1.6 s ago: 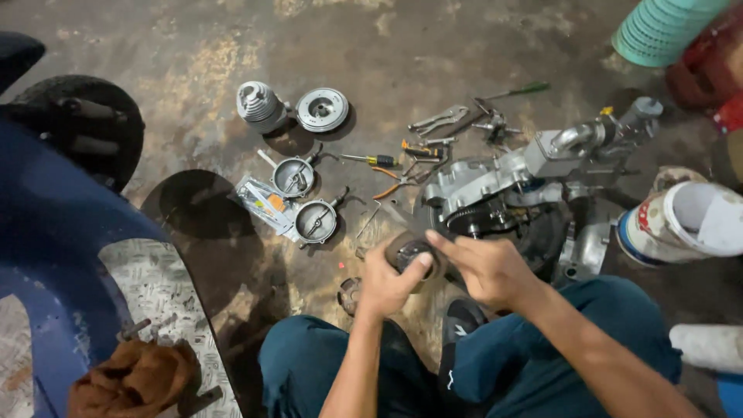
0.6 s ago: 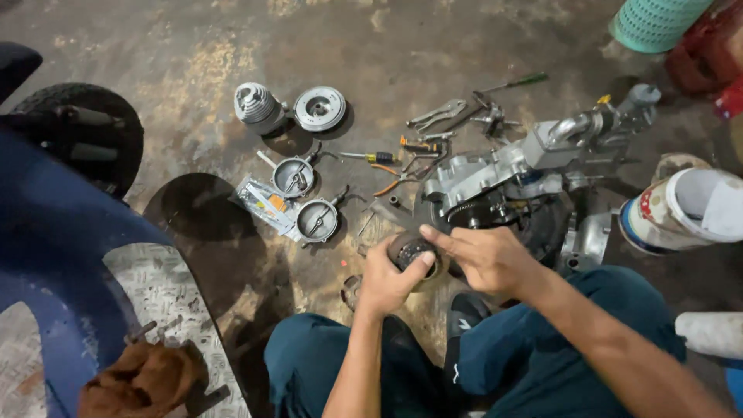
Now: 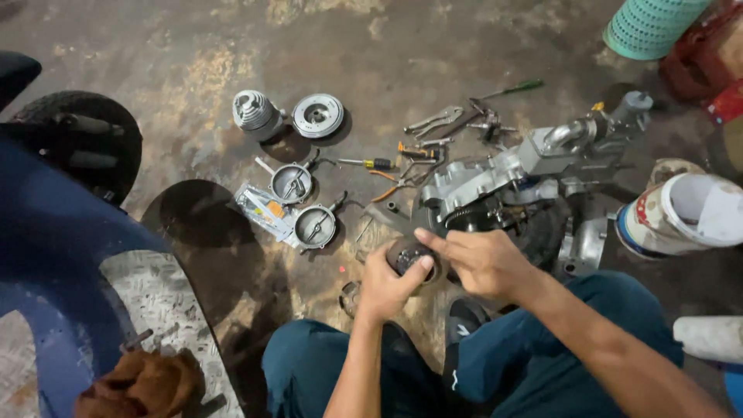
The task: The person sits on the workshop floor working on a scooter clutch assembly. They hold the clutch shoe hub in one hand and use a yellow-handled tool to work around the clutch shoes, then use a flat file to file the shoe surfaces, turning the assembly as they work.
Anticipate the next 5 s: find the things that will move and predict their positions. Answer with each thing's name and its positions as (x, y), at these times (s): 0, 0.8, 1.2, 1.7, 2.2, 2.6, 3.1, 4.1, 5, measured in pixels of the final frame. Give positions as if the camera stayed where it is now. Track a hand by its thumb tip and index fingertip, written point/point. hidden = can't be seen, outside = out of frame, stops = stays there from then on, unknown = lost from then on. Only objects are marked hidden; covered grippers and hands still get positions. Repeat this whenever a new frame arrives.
round clutch hub with gear: (411, 259) (412, 258) (404, 257) (388, 231) (387, 232) (393, 224) (403, 233) (408, 229) (385, 229)
flat file with yellow handle: (427, 244) (443, 246) (477, 199) (458, 212) (452, 195) (455, 207) (444, 224) (472, 203) (432, 235)
left hand: (429, 264)/(419, 259) (425, 259)/(416, 251) (410, 254)/(408, 242) (381, 230)/(375, 217) (382, 228)/(365, 216) (362, 216)/(371, 211) (371, 221)/(388, 221) (416, 237)/(392, 219) (383, 229)/(369, 217)
right hand: (451, 252)/(416, 236) (468, 256)/(434, 238) (476, 202)/(469, 164) (452, 223)/(460, 180) (443, 209)/(459, 164) (446, 218)/(456, 170) (431, 232)/(437, 201) (465, 211)/(468, 175) (438, 235)/(435, 205)

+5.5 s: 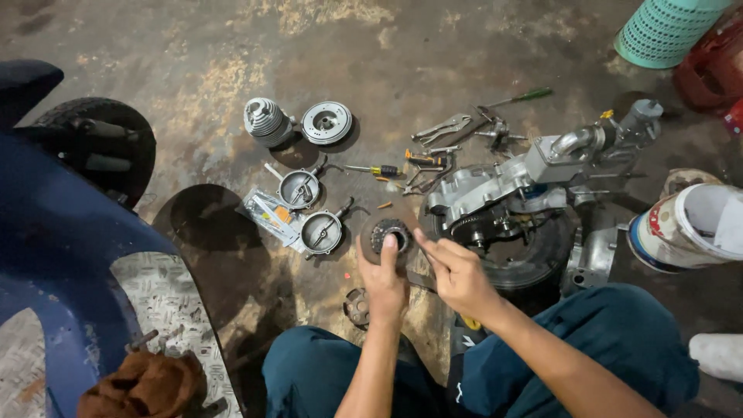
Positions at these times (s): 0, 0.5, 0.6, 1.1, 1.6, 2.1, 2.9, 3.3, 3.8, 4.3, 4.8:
round clutch hub with gear: (389, 237) (391, 240) (392, 240) (391, 239) (388, 239) (384, 238) (389, 244) (384, 247) (378, 248) stops
flat file with yellow handle: (427, 251) (431, 245) (448, 226) (443, 237) (433, 246) (431, 248) (428, 253) (423, 256) (423, 252) (431, 248) (418, 255)
left hand: (399, 238)/(386, 228) (402, 240)/(391, 233) (401, 240)/(391, 233) (401, 239)/(379, 227) (373, 235)/(373, 224) (387, 235)/(378, 226) (399, 241)/(389, 239) (391, 239)/(383, 237) (384, 239)/(378, 234) stops
right hand: (431, 253)/(411, 235) (431, 248)/(413, 235) (451, 225)/(435, 204) (439, 259)/(436, 216) (435, 265)/(416, 236) (434, 264)/(414, 233) (429, 277)/(409, 234) (428, 281)/(405, 238) (425, 274)/(402, 232) (434, 272)/(415, 233) (421, 277)/(399, 237)

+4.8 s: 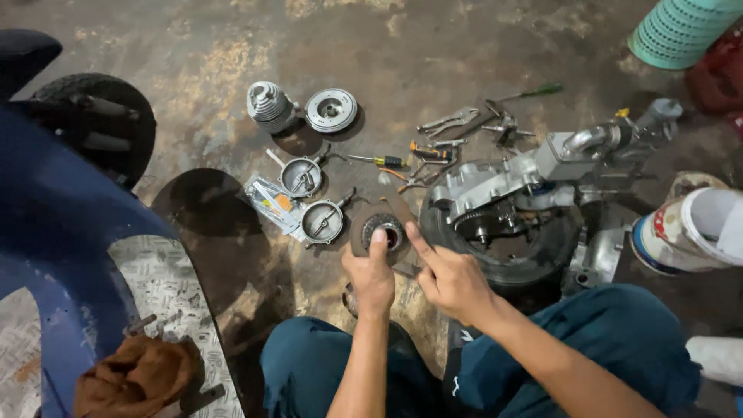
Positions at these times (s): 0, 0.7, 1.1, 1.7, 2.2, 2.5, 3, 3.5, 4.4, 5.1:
flat file with yellow handle: (424, 246) (424, 250) (423, 247) (426, 258) (425, 254) (469, 212) (436, 249) (432, 241) stops
left hand: (386, 227)/(383, 227) (383, 224)/(380, 228) (387, 225)/(381, 226) (378, 223)/(375, 223) (384, 222)/(380, 224) (382, 229)/(382, 224) (383, 228)/(382, 228) (400, 232)/(398, 236) (402, 231)/(392, 232) (396, 224)/(390, 232)
right hand: (425, 269)/(404, 227) (427, 275)/(409, 233) (424, 272)/(406, 228) (423, 282)/(408, 239) (422, 282)/(408, 237) (466, 230)/(458, 184) (440, 275)/(423, 234) (429, 271)/(412, 226) (428, 269)/(411, 225) (435, 271)/(416, 230)

